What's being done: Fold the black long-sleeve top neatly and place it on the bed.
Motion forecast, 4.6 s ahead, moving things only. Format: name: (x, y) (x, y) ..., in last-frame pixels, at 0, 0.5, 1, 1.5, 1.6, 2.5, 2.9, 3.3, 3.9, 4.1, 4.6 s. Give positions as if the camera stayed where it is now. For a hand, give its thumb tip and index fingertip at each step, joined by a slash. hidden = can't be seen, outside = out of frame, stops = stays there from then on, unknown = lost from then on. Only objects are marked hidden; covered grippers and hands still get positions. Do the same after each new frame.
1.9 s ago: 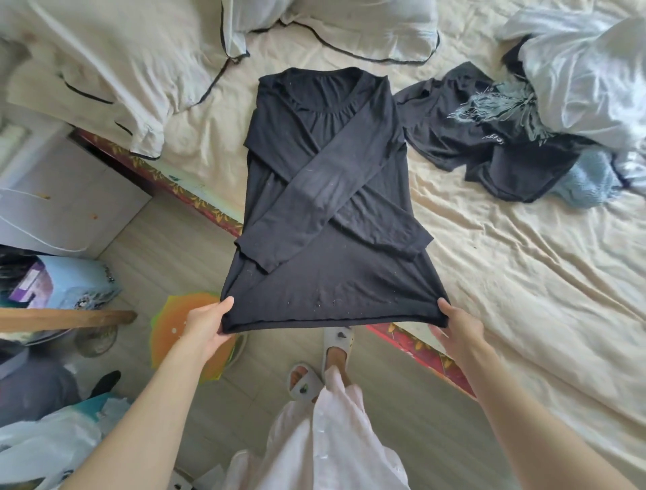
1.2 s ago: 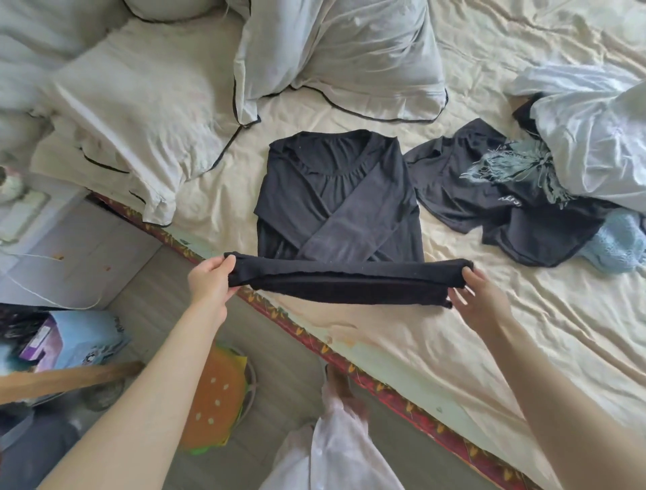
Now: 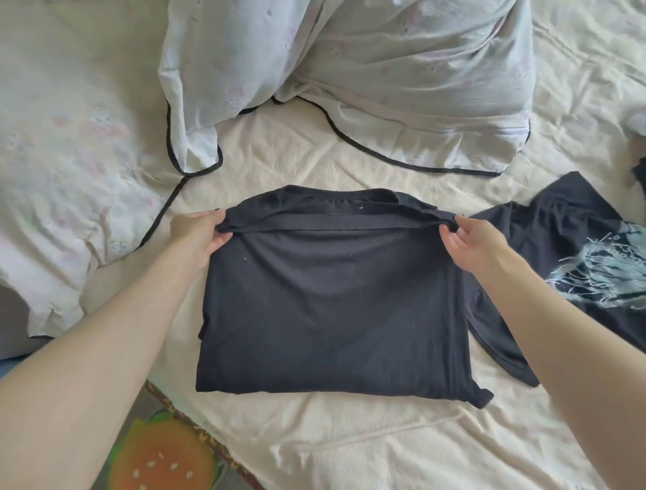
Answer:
black long-sleeve top: (336, 301) (337, 293) (335, 286) (335, 286) (335, 286) (385, 283) (396, 281) (394, 279) (400, 289) (398, 292) (384, 375)
left hand: (224, 212)/(225, 212) (235, 197)/(222, 181) (296, 358)/(291, 331) (219, 367)/(198, 353) (219, 368)/(209, 367) (441, 337)/(432, 328) (394, 395)/(398, 358) (364, 393)/(382, 377) (374, 368)/(350, 357) (371, 370)/(351, 358) (336, 450)/(316, 424)
right hand: (449, 218)/(450, 221) (457, 206)/(454, 202) (364, 375)/(361, 346) (401, 414)/(398, 373) (372, 422)/(367, 379) (482, 391)/(447, 385) (470, 363)/(459, 361) (448, 359)/(454, 355) (467, 365)/(471, 362) (448, 372)/(446, 374) (439, 429)/(446, 435)

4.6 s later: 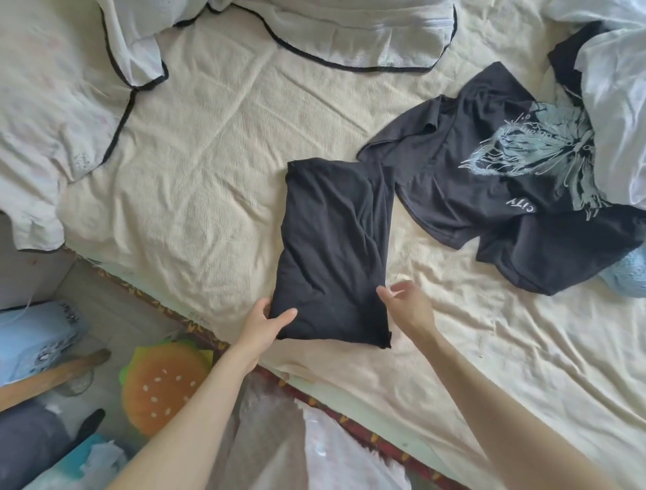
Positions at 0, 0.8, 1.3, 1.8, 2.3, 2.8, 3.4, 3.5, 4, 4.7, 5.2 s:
black long-sleeve top: (335, 253) (332, 249) (333, 251) (329, 250) (277, 243) (274, 253) (279, 257) (278, 256) (275, 256) outside outside
left hand: (296, 307)/(282, 298) (296, 307)/(281, 296) (295, 308)/(282, 297) (284, 301)/(273, 286) (207, 253)/(191, 260) (194, 271)/(187, 268) (176, 239)/(180, 243) (182, 245)/(185, 252) (182, 257)/(179, 253) outside/(323, 459) outside
right hand: (379, 285)/(388, 292) (365, 162)/(373, 160) (373, 232)/(375, 241) (375, 191)/(394, 179) (335, 182)/(351, 183) (352, 223)/(352, 227) (356, 199)/(352, 204) (347, 205)/(349, 212) (361, 219)/(360, 219) outside outside

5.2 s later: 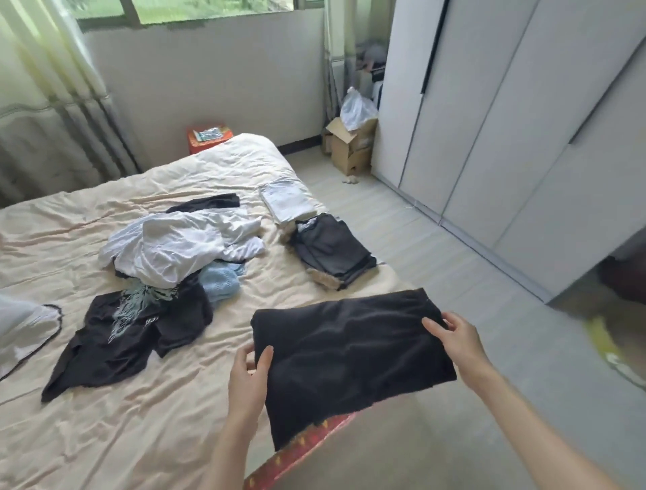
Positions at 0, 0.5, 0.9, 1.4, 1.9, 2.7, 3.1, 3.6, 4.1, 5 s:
black long-sleeve top: (348, 356) (482, 277) (510, 204) (462, 175) (375, 164) (290, 188) (287, 196) stops
left hand: (269, 346)/(266, 345) (422, 253)/(417, 252) (459, 185)/(452, 187) (431, 171)/(427, 175) (360, 177)/(358, 180) (295, 202)/(295, 212) (296, 207)/(287, 214) (301, 194)/(286, 200) (355, 181)/(352, 193) (527, 253)/(526, 286)
right hand: (421, 319)/(423, 320) (547, 256)/(545, 260) (565, 186)/(565, 188) (483, 146)/(481, 147) (375, 133)/(376, 131) (271, 162)/(271, 163) (268, 175)/(260, 176) (293, 180)/(277, 186) (338, 170)/(324, 178) (465, 257)/(447, 272)

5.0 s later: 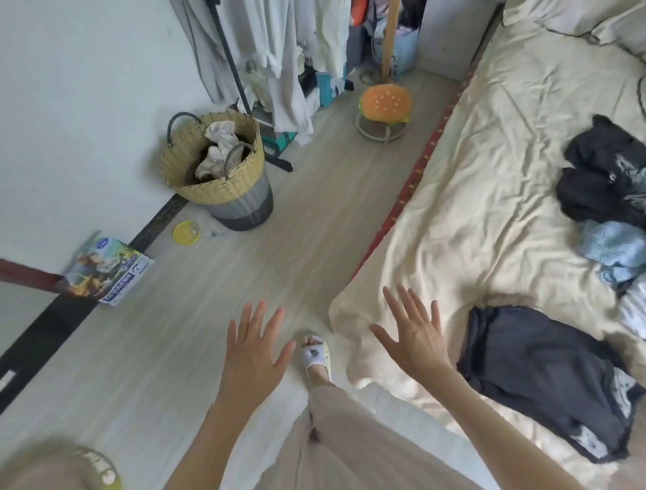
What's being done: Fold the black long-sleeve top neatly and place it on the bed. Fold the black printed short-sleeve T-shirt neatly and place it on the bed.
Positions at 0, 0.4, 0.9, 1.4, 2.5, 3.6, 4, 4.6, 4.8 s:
black butterfly-print T-shirt: (606, 177) (606, 177) (606, 177) (606, 177) (613, 182) (644, 51) outside outside outside
left hand: (296, 331)/(281, 316) (264, 187)/(260, 164) (325, 73)/(334, 57) (425, 68)/(439, 61) (511, 130)/(546, 121) outside outside outside outside
right hand: (371, 322)/(386, 283) (343, 186)/(365, 160) (377, 96)/(406, 86) (470, 102)/(500, 106) (570, 144)/(586, 148) outside outside outside outside

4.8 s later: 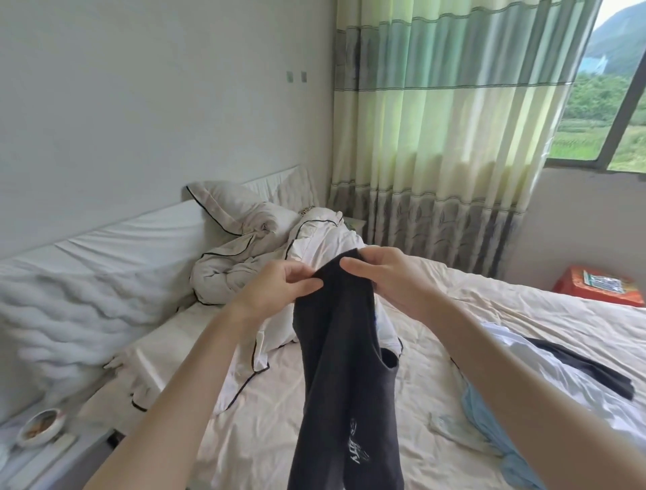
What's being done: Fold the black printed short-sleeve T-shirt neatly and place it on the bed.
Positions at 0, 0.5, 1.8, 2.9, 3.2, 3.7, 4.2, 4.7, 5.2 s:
black butterfly-print T-shirt: (346, 379) (352, 364) (358, 334) outside outside outside (366, 481) (346, 457) (346, 470)
left hand: (322, 283)/(329, 282) (349, 265)/(350, 273) (294, 251)/(288, 260) (266, 420)/(265, 424) outside outside (285, 372)/(279, 376) (291, 371)/(285, 375) (294, 386)/(287, 387)
right hand: (339, 262)/(342, 273) (355, 257)/(356, 268) (411, 241)/(422, 246) (502, 366)/(521, 371) outside outside/(632, 448) (403, 349)/(410, 346) (372, 359)/(377, 360) (370, 377)/(376, 377)

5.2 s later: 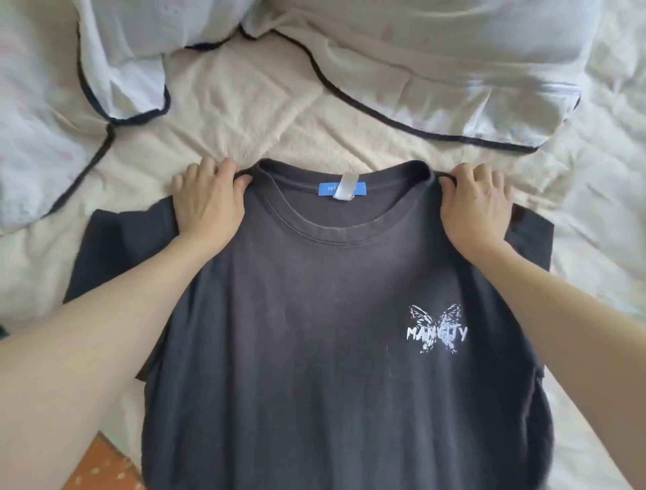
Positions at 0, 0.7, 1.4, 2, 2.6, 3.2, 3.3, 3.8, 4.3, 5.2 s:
black butterfly-print T-shirt: (343, 338) (352, 397) (275, 452) (287, 439) (279, 441) (270, 478) (296, 459) (333, 433) (333, 426) (338, 402)
left hand: (242, 172)/(226, 170) (72, 278)/(62, 263) outside (6, 227)/(16, 223) (12, 290)/(23, 303) (108, 286)/(122, 266) (174, 292)/(185, 272) (130, 334)/(129, 310) (151, 355)/(152, 344) (209, 354)/(207, 267)
right hand: (451, 176)/(463, 176) (221, 367)/(233, 320) (114, 386)/(150, 326) (97, 383)/(103, 326) (101, 382)/(117, 327) (254, 383)/(270, 328) (273, 392)/(286, 335) (294, 373)/(308, 350) (242, 367)/(240, 369) (261, 262)/(291, 257)

